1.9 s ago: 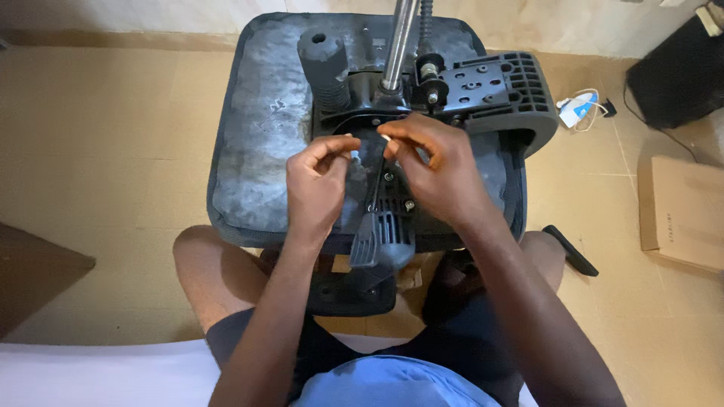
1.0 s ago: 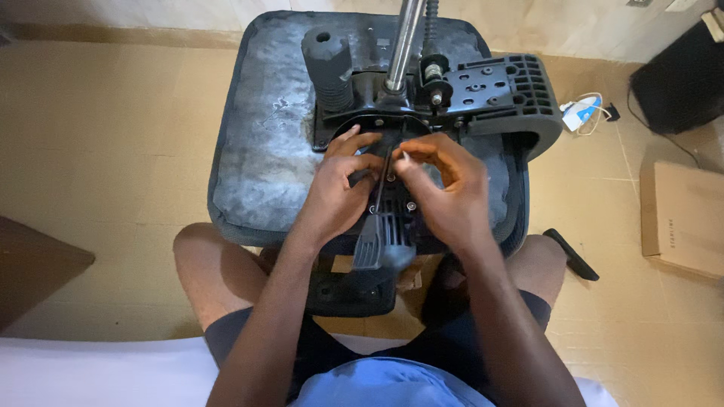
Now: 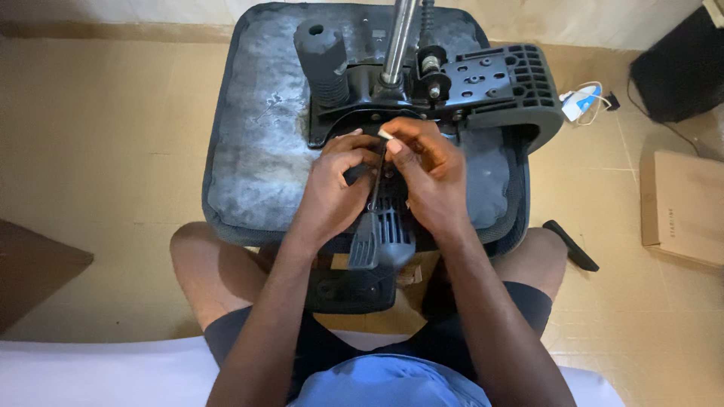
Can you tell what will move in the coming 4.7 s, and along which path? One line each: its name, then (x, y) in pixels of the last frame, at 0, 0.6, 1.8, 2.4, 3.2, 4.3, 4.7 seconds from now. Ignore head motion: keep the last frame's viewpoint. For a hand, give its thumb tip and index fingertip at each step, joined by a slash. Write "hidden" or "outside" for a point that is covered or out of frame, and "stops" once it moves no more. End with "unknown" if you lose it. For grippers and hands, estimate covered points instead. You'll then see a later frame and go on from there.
silver hex key: (386, 136) (394, 154) (401, 140) (404, 138) (394, 155) (406, 145) (398, 133)
right hand: (392, 146)/(390, 132) (381, 160)/(407, 147) (412, 132)/(405, 122) (400, 146)/(412, 135) (382, 159)/(399, 149) (395, 143)/(422, 143) (397, 141)/(401, 123)

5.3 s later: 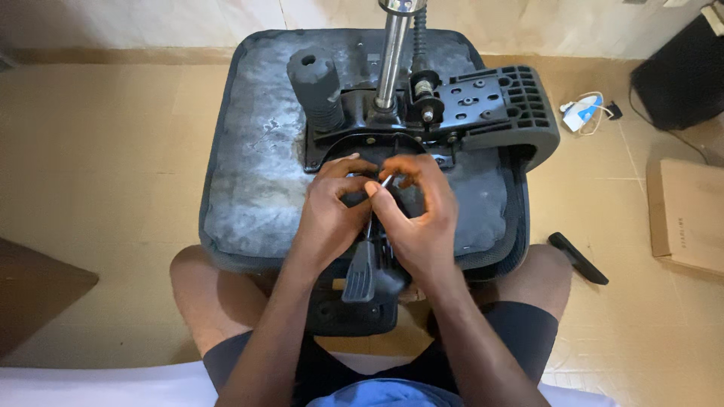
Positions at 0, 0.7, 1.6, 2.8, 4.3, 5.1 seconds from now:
silver hex key: (387, 181) (399, 165) (379, 188) (380, 183) (386, 184) (391, 162)
left hand: (377, 199)/(378, 179) (386, 198)/(382, 187) (380, 195)/(378, 178) (373, 184)/(383, 175) (375, 198)/(379, 181) (364, 198)/(379, 185)
right hand: (375, 188)/(390, 170) (403, 164)/(397, 153) (385, 181)/(375, 187) (375, 193)/(388, 173) (376, 194)/(380, 188) (394, 152)/(390, 144)

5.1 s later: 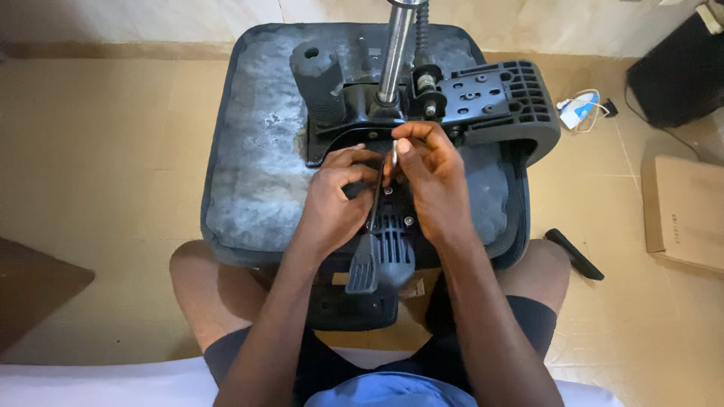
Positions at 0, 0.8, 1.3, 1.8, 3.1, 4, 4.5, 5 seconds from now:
silver hex key: (395, 153) (394, 168) (403, 171) (402, 157) (445, 231) (378, 214) (383, 215) (391, 220)
black office chair: (365, 144) (365, 144) (365, 144) (365, 144) (365, 144) (343, 152) (349, 152) (370, 151)
left hand: (367, 189)/(382, 177) (381, 188)/(383, 175) (391, 194)/(385, 180) (384, 190)/(383, 173) (365, 218)/(370, 205) (352, 257)/(347, 261) (364, 266)/(359, 297) (349, 235)/(344, 219)
right hand: (398, 143)/(394, 135) (385, 167)/(386, 170) (410, 156)/(394, 165) (396, 169)/(399, 143) (435, 222)/(429, 190) (390, 227)/(378, 208) (406, 221)/(392, 209) (413, 226)/(404, 218)

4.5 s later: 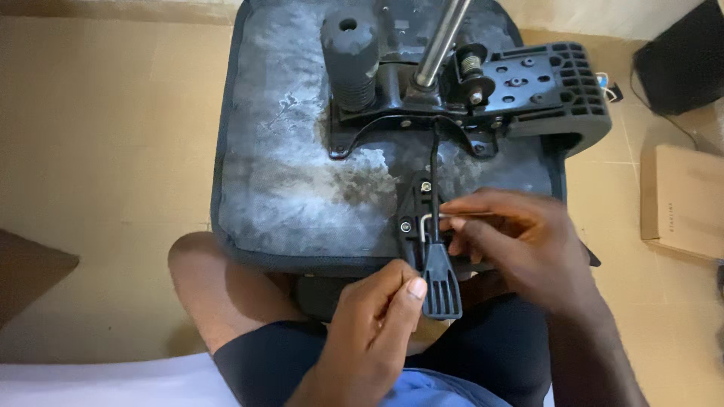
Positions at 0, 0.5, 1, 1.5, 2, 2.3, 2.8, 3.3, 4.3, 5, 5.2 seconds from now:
silver hex key: (436, 216) (441, 221) (445, 223) (450, 235) (446, 235) (442, 210) (448, 220) (449, 218) (449, 241) (445, 246) (443, 248)
black office chair: (391, 135) (413, 136) stops
silver socket bolt: (405, 227) (405, 227) (414, 228) (424, 229) (423, 230) (423, 231) (425, 232) (426, 232) (428, 233) (421, 233) (421, 233)
left hand: (419, 280)/(410, 315) (401, 241)/(393, 220) (423, 233)/(433, 215) (420, 231)/(423, 218) (420, 235)/(426, 222) (416, 237)/(422, 222) (423, 226)/(425, 214) (426, 239)/(427, 222) (425, 230)/(434, 216) (419, 233)/(429, 221) (418, 229)/(427, 211)
right hand: (465, 226)/(447, 210) (468, 230)/(456, 219) (469, 239)/(454, 226) (470, 250)/(461, 235) (480, 265)/(458, 233) (460, 202)/(449, 192) (470, 229)/(469, 218) (471, 217)/(464, 207) (460, 263)/(462, 248) (456, 268)/(459, 254) (454, 274)/(457, 257)

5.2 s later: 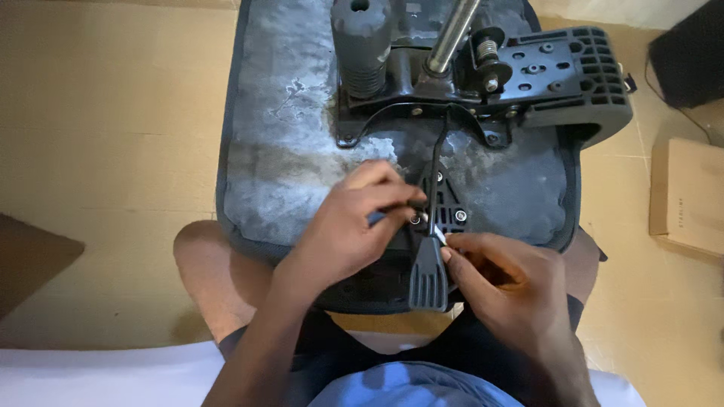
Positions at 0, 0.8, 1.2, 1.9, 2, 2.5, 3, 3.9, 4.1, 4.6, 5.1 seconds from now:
silver hex key: (438, 232) (434, 195) (431, 190) (445, 232) (444, 233) (447, 221) (448, 219) (431, 201) (436, 196) (434, 192) (411, 182)
left hand: (412, 214)/(420, 195) (414, 209)/(417, 197) (414, 211)/(422, 192) (419, 221)/(424, 211) (419, 221)/(424, 212) (439, 313)/(399, 223) (419, 290)/(408, 222) (451, 301)/(405, 226) (452, 301)/(404, 222) (397, 191)/(401, 164) (395, 176)/(399, 151)
right hand: (449, 257)/(451, 240) (446, 179)/(443, 176) (459, 184)/(456, 176) (462, 257)/(459, 238) (463, 259)/(460, 240) (472, 252)/(470, 228) (486, 243)/(467, 217) (445, 190)/(434, 172) (446, 190)/(440, 172) (447, 182)/(452, 150) (424, 209)/(420, 189)

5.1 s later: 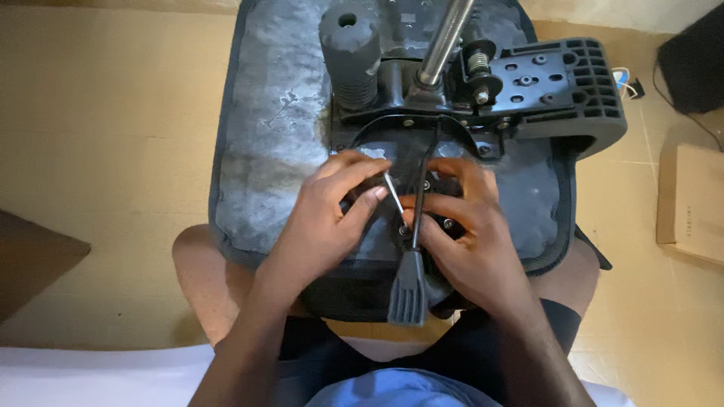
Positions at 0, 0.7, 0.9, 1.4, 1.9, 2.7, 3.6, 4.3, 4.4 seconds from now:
silver hex key: (395, 196) (406, 245) (411, 245) (426, 203) (395, 202) (424, 255) (389, 210) (422, 251) (421, 236)
left hand: (379, 190)/(384, 165) (396, 298)/(392, 280) (383, 295)/(386, 273) (388, 210)/(386, 164) (376, 201)/(392, 177) (393, 271)/(402, 250) (378, 208)/(382, 188) (393, 266)/(399, 248) (388, 244)/(390, 225)
right hand: (408, 223)/(405, 203) (400, 268)/(418, 248) (417, 266)/(422, 239) (436, 201)/(460, 173) (403, 201)/(441, 175) (430, 272)/(433, 254) (406, 204)/(438, 168) (423, 273)/(428, 251) (435, 255)/(434, 239)

